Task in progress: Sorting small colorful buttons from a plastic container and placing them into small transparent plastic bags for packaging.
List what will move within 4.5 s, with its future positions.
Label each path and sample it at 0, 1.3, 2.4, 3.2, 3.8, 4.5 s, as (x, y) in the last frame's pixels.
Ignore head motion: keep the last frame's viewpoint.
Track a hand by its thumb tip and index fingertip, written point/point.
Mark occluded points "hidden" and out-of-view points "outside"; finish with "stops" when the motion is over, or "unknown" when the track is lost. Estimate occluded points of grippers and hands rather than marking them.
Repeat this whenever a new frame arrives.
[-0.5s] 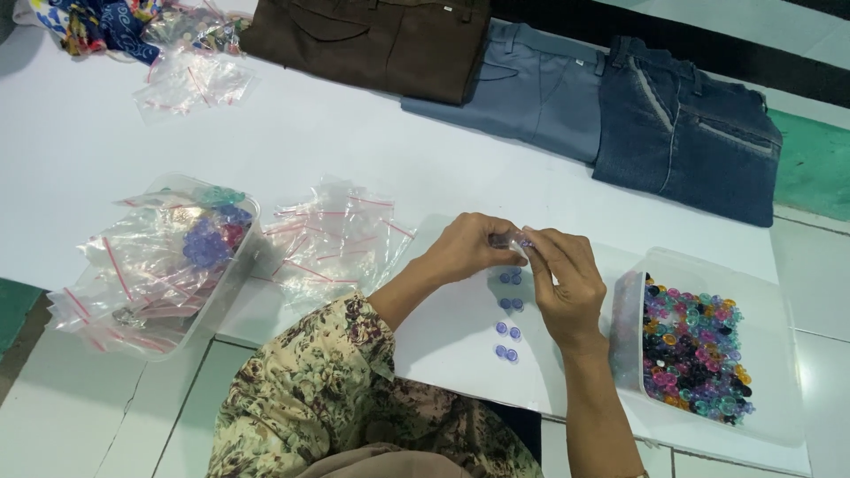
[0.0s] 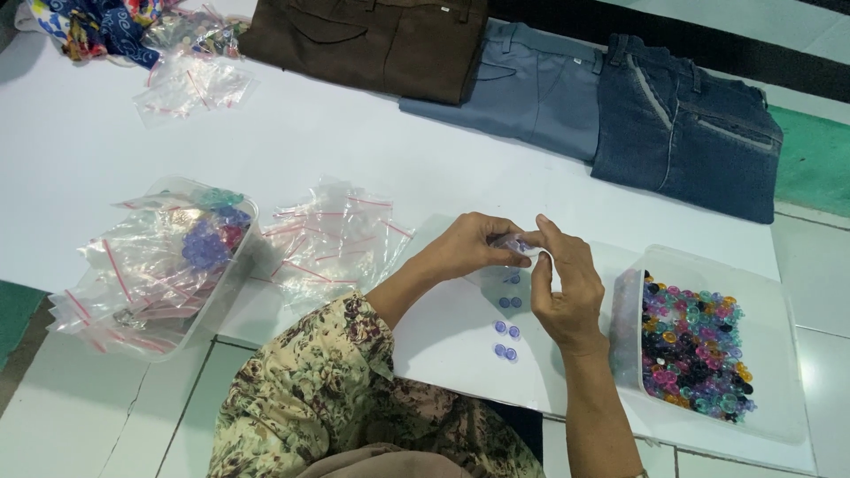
small clear zip bag: (519, 247) (478, 206) (498, 248) (468, 201) (500, 245) (500, 248)
pair of purple buttons: (510, 278) (510, 278) (510, 278) (504, 280) (511, 246) hidden
left hand: (527, 267)/(527, 248) (509, 235)/(496, 209) (521, 276)/(518, 251) (504, 226)/(484, 204) (522, 281)/(520, 257) (522, 285)/(519, 261)
right hand: (544, 250)/(538, 217) (546, 244)/(545, 232) (519, 255)/(506, 249) (498, 285)/(494, 272) (509, 250)/(512, 234) (516, 255)/(508, 241)

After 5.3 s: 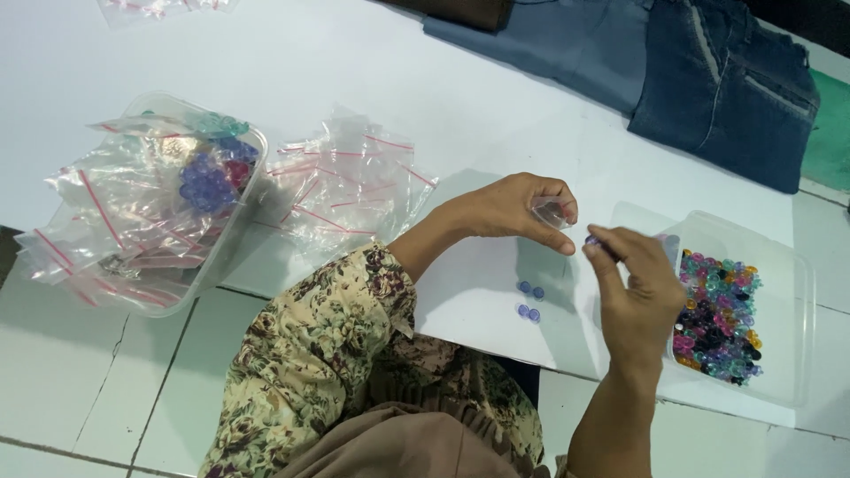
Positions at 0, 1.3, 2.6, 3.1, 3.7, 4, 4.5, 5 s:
small clear zip bag: (551, 211) (551, 214) (550, 214) (552, 217) (543, 204) (588, 201) (607, 199) (592, 212)
pair of purple buttons: (531, 289) (584, 261) hidden hidden hidden hidden hidden hidden
pair of purple buttons: (529, 313) (529, 313) (519, 314) (569, 222) hidden hidden hidden hidden
left hand: (574, 253)/(569, 224) (575, 257)/(568, 229) (570, 255)/(570, 228) (569, 260)/(563, 231) (589, 194)/(592, 194) (591, 210)/(599, 194) (579, 219)/(578, 203) (570, 231)/(566, 219)
right hand: (587, 243)/(593, 229) (588, 259)/(590, 249) (522, 327)/(517, 304) (576, 226)/(574, 208) (558, 222)/(569, 196) (581, 208)/(579, 211) (586, 212)/(584, 212) (580, 215)/(584, 209)

